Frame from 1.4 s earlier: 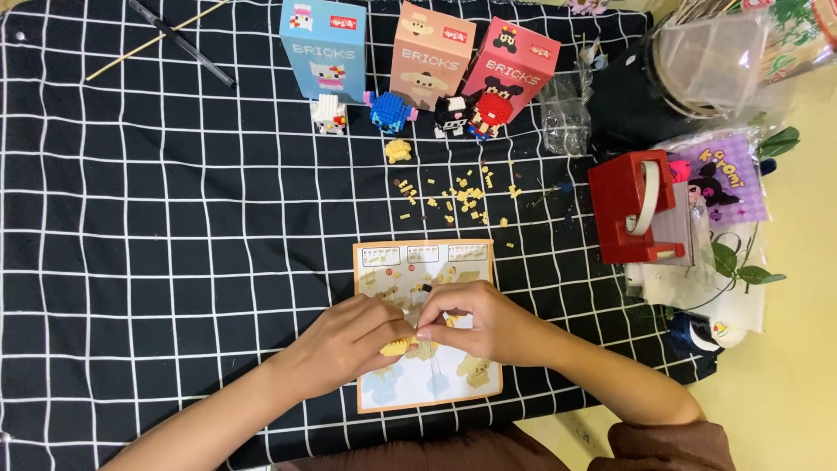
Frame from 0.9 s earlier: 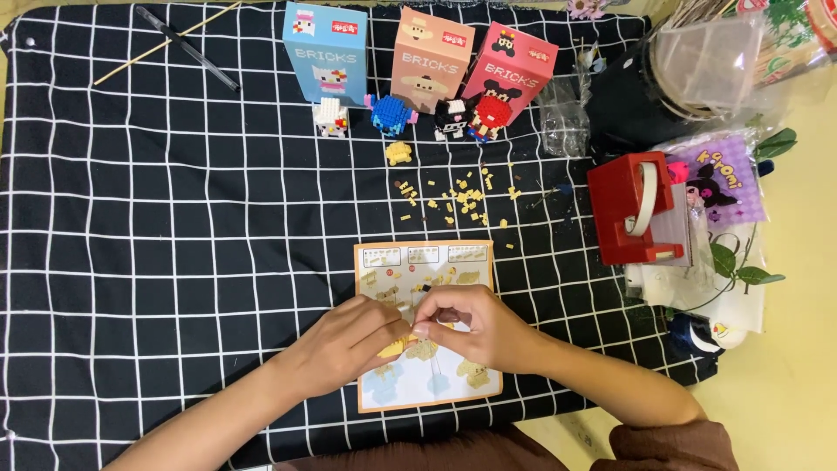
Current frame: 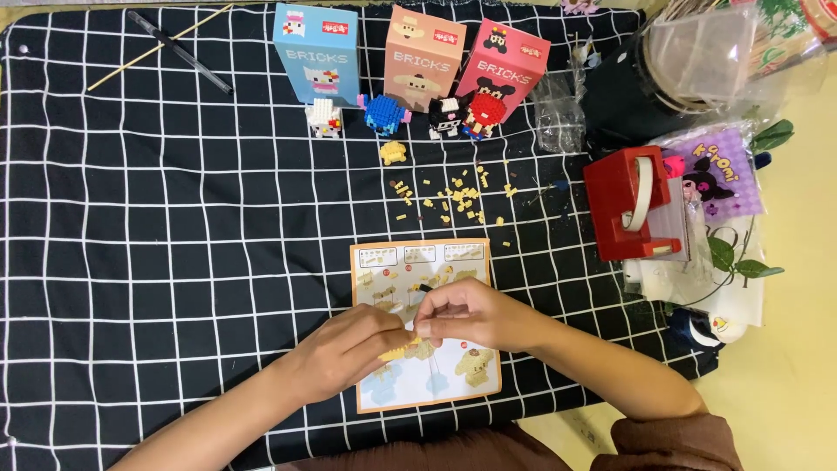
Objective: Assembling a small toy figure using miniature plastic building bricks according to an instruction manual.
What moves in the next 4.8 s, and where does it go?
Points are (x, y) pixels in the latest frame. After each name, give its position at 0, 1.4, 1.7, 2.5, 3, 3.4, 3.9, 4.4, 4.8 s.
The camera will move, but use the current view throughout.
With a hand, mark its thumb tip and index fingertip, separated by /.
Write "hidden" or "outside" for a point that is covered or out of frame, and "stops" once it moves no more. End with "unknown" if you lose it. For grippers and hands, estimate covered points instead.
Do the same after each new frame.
partly built yellow brick figure: (396, 351) (388, 312) (387, 309) (386, 305) (389, 304) stops
tiny yellow brick: (505, 243) (505, 243) (505, 243) (505, 243) (505, 243) (505, 243) (507, 243) (484, 246) (468, 256)
left hand: (396, 348)/(409, 336) (397, 329)/(407, 302) (394, 329)/(402, 298) (392, 322)/(402, 293) stops
right hand: (418, 332)/(420, 342) (454, 286)/(445, 277) (457, 286)/(451, 281) (476, 208)/(466, 204) (506, 223)/(497, 220) (494, 231)/(486, 226) (515, 259)/(508, 248) (488, 250)/(480, 255) (471, 260)/(475, 263)

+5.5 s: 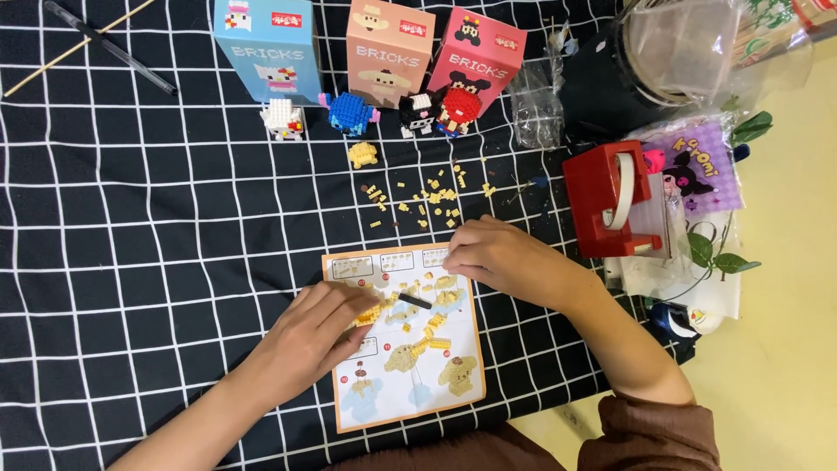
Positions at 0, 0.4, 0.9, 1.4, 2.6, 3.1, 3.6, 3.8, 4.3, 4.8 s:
right hand: (452, 273)/(450, 277) (449, 272)/(446, 269) (403, 299)/(401, 297) (397, 301)/(396, 299) (400, 297)/(396, 296) (402, 298)/(397, 299) (401, 301)/(397, 301) (401, 301)/(397, 301) (451, 276)/(457, 280) (451, 292)/(456, 300)

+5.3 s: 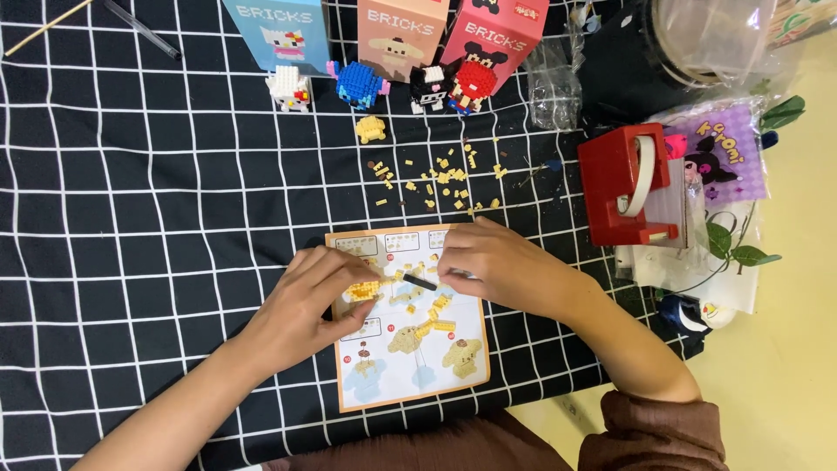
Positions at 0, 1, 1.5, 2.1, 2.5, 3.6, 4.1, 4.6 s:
right hand: (442, 274)/(455, 283) (449, 294)/(458, 300) (453, 276)/(464, 286) (440, 276)/(431, 273) (436, 274)/(430, 275) (399, 290)/(397, 289) (400, 287)/(398, 288) (412, 281)/(408, 280)

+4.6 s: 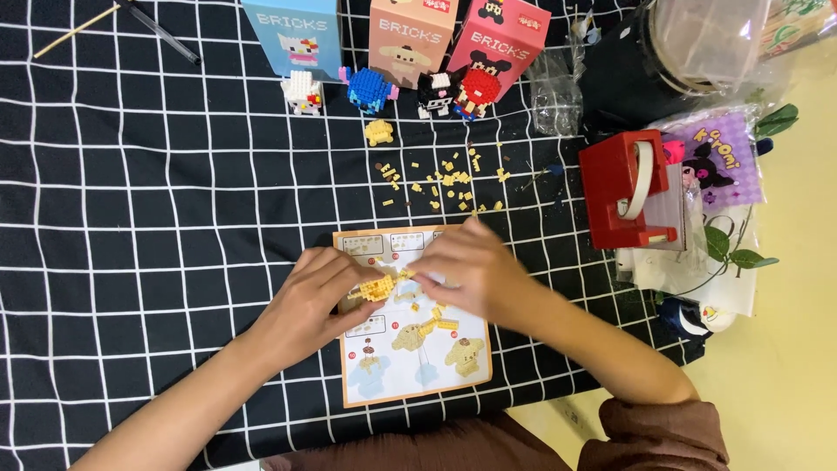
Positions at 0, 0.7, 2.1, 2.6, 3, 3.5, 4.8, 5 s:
right hand: (417, 277)/(413, 277) (446, 286)/(445, 287) (449, 284)/(445, 282) (467, 257)/(461, 245) (470, 266)/(465, 260) (465, 270)/(456, 261) (463, 266)/(466, 271) (463, 266)/(463, 270)

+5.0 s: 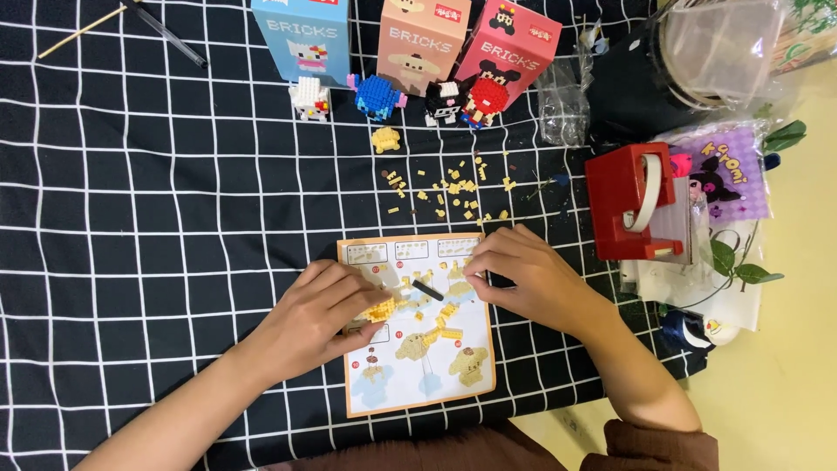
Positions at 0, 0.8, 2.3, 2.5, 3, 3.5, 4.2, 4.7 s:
partly built yellow brick figure: (379, 310) (383, 315) (386, 316) (386, 317) (382, 315) (391, 362) (396, 410) (398, 416)
left hand: (382, 320)/(384, 303) (383, 323)/(387, 310) (384, 328)/(385, 318) (384, 327)/(387, 317) (381, 329)/(388, 314) (396, 392)/(394, 358) (400, 445)/(404, 397) (405, 449)/(405, 401)
right hand: (469, 276)/(469, 281) (446, 297)/(444, 296) (414, 311)/(416, 313) (412, 312)/(414, 314) (414, 311)/(402, 315) (442, 369)/(418, 358) (433, 409)/(420, 403) (436, 411)/(419, 407)

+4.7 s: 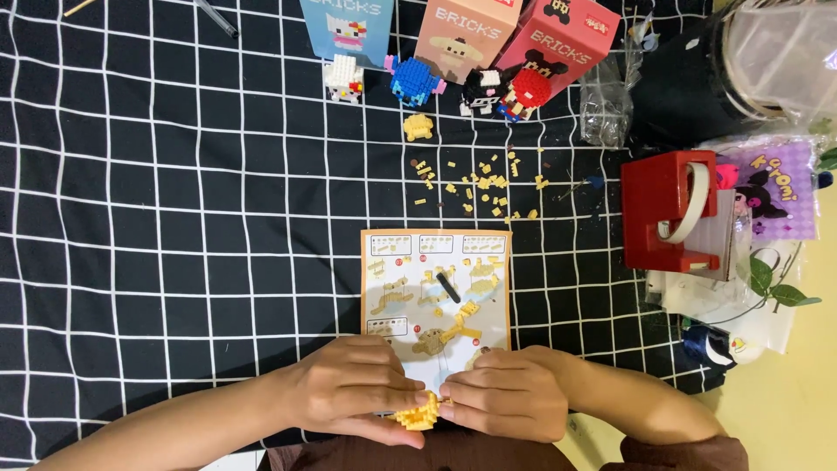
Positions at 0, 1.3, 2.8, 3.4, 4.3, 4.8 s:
partly built yellow brick figure: (417, 413) (400, 329) (412, 337) (414, 343) (412, 335) (413, 332)
short black stick tool: (447, 287) (454, 272) stops
left hand: (423, 447)/(427, 400) (401, 350)/(401, 323) (407, 357)/(409, 332) (410, 366)/(413, 336) (412, 358)/(422, 319) (415, 359)/(421, 314)
right hand: (457, 413)/(439, 407) (484, 286)/(466, 284) (438, 335)/(440, 329) (440, 338)/(445, 333) stops

